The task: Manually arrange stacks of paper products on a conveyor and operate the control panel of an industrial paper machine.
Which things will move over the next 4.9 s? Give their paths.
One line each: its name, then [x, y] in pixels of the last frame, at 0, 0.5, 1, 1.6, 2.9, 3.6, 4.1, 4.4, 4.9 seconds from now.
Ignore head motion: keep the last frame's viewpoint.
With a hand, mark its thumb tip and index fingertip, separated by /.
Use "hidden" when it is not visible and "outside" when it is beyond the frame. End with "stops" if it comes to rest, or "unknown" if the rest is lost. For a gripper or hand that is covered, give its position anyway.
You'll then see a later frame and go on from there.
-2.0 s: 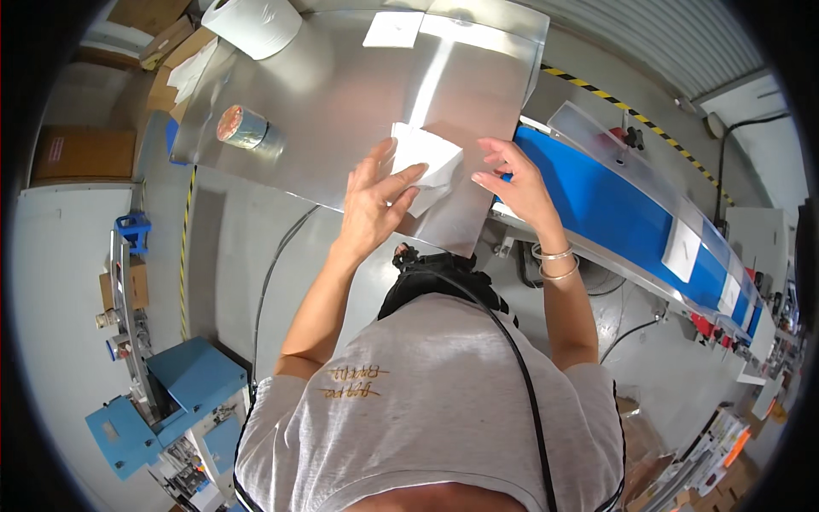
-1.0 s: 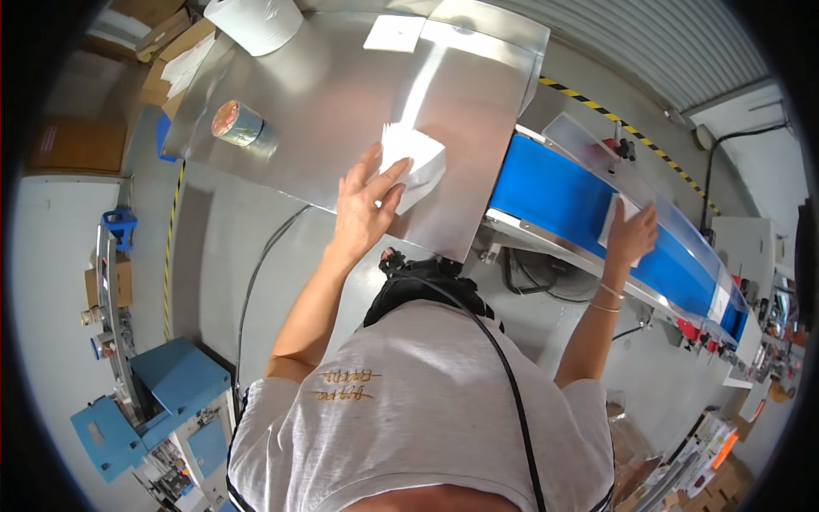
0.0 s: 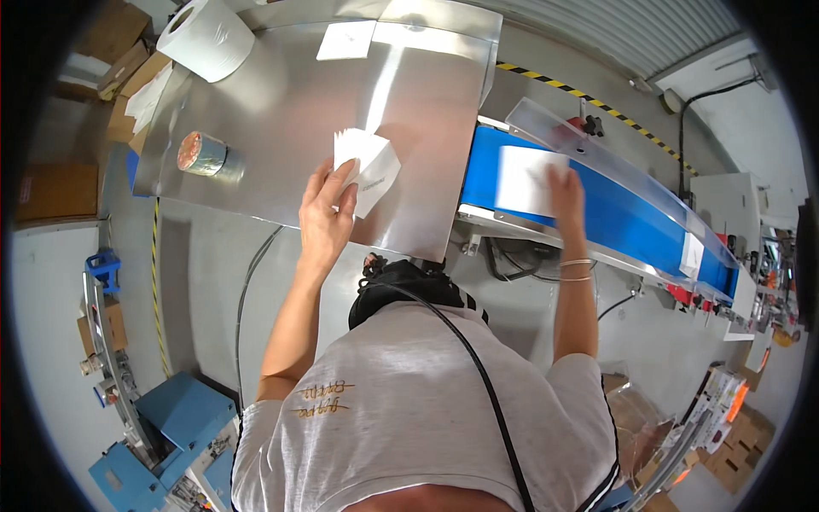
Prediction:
white folded paper napkin: [530, 180] [632, 219] [632, 219] [632, 219] hidden hidden hidden hidden hidden
white folded paper napkin: [367, 161] [358, 158] [470, 184] [643, 223] [643, 223] hidden hidden hidden hidden
white folded paper napkin: hidden [360, 186] [369, 170] [441, 204] [668, 236] [683, 332] hidden hidden hidden
left hand: [353, 187]/[352, 162] [360, 192]/[366, 169] [356, 171]/[339, 155] [394, 201]/[390, 179] [456, 203]/[465, 184] [433, 267]/[445, 264] [360, 437]/[369, 438] [287, 477]/[293, 478] [269, 491]/[271, 489]
right hand: [550, 169]/[551, 177] [461, 172]/[462, 141] [490, 166]/[489, 164] [467, 209]/[478, 155] [654, 221]/[666, 225] [451, 363]/[456, 356] [182, 484]/[197, 482] [163, 486]/[179, 488] outside

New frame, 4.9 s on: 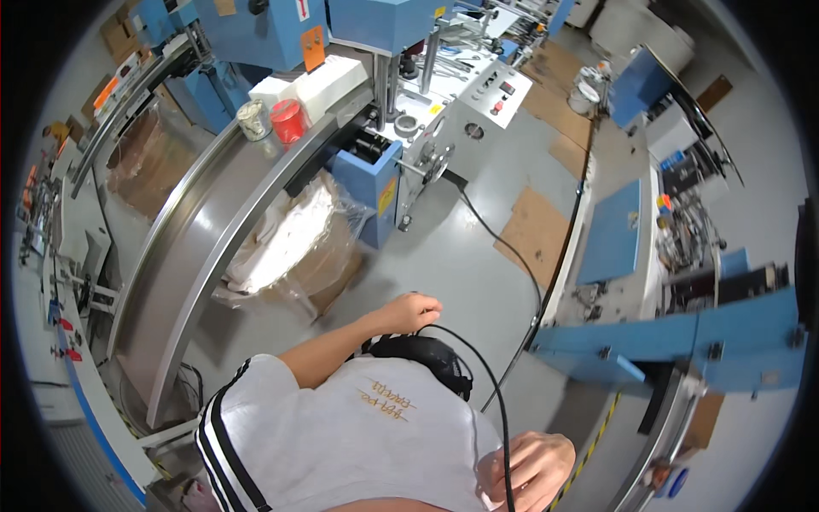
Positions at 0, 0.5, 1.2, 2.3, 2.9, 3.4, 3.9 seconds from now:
left hand: [437, 318]/[439, 311] [540, 204]/[537, 204] [487, 114]/[476, 109] [485, 117]/[466, 113] stops
right hand: outside [675, 238]/[663, 243] [569, 138]/[565, 141] [550, 101]/[549, 105] [542, 114]/[542, 119] [536, 112]/[537, 118] [512, 124]/[512, 126]

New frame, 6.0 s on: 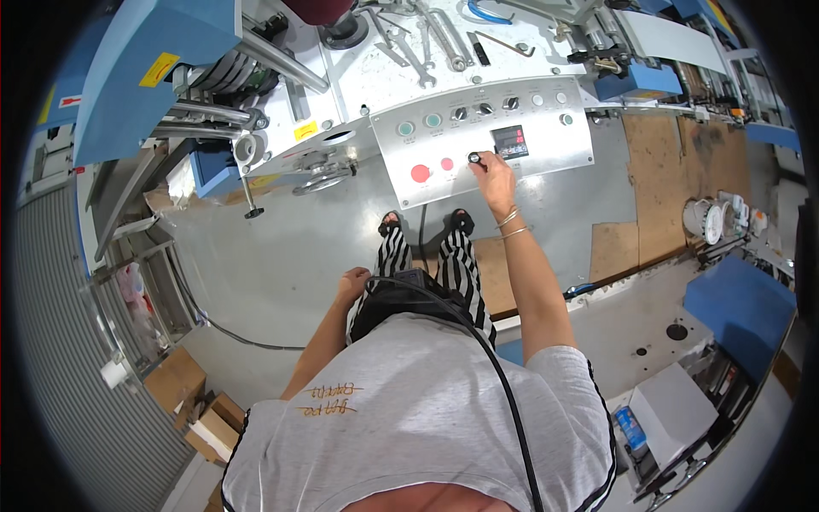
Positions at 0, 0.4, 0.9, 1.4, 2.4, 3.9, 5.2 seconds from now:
left hand: [369, 274]/[368, 273] [368, 275]/[367, 274] [367, 272]/[367, 271] [368, 263]/[369, 262] [369, 246]/[370, 245] [370, 249]/[370, 249] [360, 257]/[363, 250]
right hand: [473, 166]/[478, 156] [469, 165]/[481, 161] [468, 168]/[486, 155] [474, 198]/[480, 198] [479, 247]/[485, 249] [487, 251]/[487, 253] [486, 250]/[486, 251]

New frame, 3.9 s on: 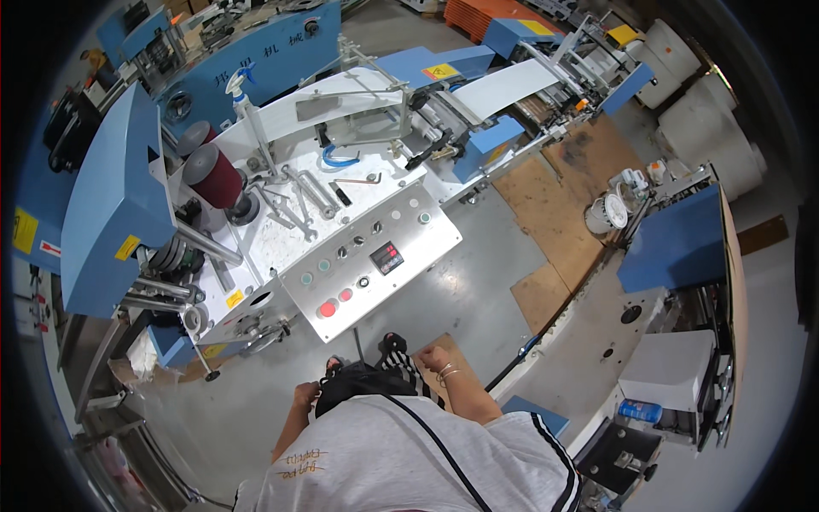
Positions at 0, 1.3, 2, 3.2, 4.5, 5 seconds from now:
left hand: [319, 389]/[320, 389] [315, 399]/[316, 393] [322, 393]/[322, 390] [301, 400]/[300, 401] [315, 385]/[316, 387] [343, 383]/[344, 381]
right hand: [418, 354]/[420, 356] [417, 353]/[418, 355] [420, 352]/[422, 356] [396, 391]/[398, 396] [394, 384]/[395, 389] [377, 379]/[379, 382]

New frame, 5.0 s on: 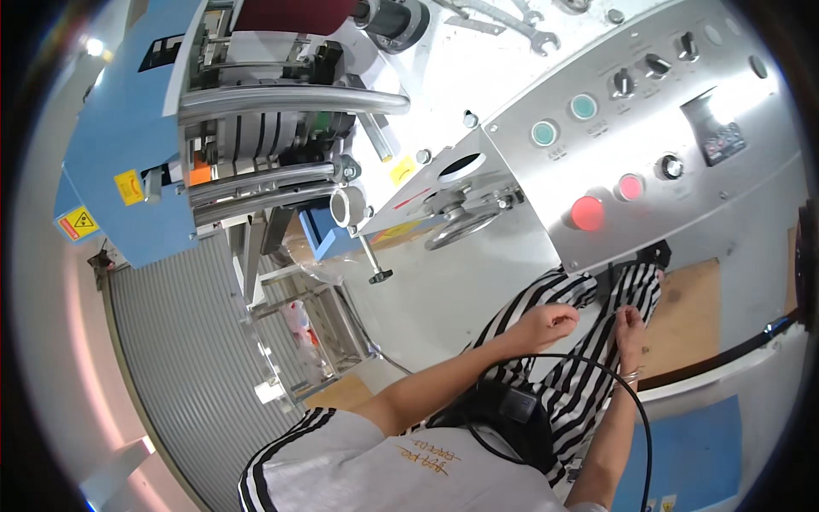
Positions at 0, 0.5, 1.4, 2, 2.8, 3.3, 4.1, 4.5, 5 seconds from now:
left hand: [572, 327]/[575, 321] [564, 322]/[567, 314] [568, 308]/[570, 303] [547, 316]/[545, 309] [530, 337]/[529, 335] [538, 352]/[537, 352] [537, 354]/[536, 353] [537, 354]/[538, 354] [554, 365]/[543, 349]
right hand: [620, 310]/[621, 311] [612, 308]/[614, 308] [615, 312]/[618, 314] [614, 319]/[617, 321] [669, 239]/[671, 238] [665, 186]/[675, 158] [661, 181]/[678, 171] [657, 183]/[678, 168] [639, 291]/[639, 287]

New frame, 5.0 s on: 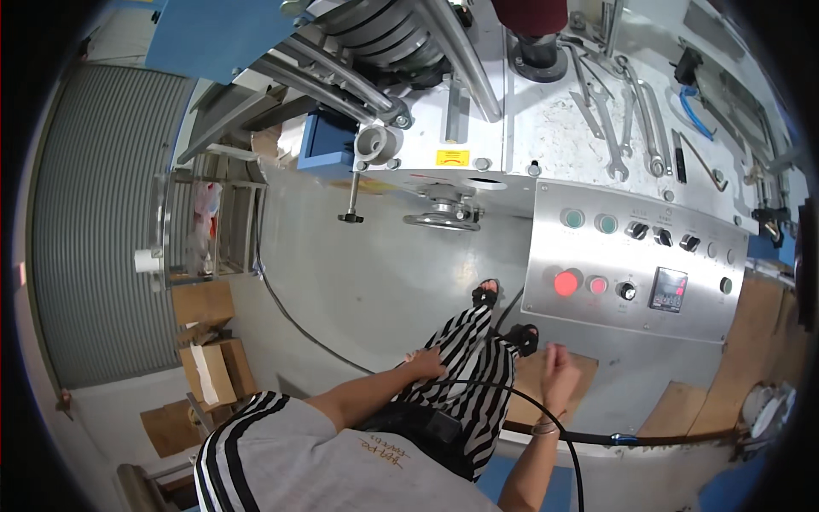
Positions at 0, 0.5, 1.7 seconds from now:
left hand: [444, 369]/[437, 351] [454, 376]/[433, 353] [424, 372]/[419, 338]
right hand: [551, 349]/[552, 347] [493, 385]/[501, 381] [456, 383]/[463, 380]

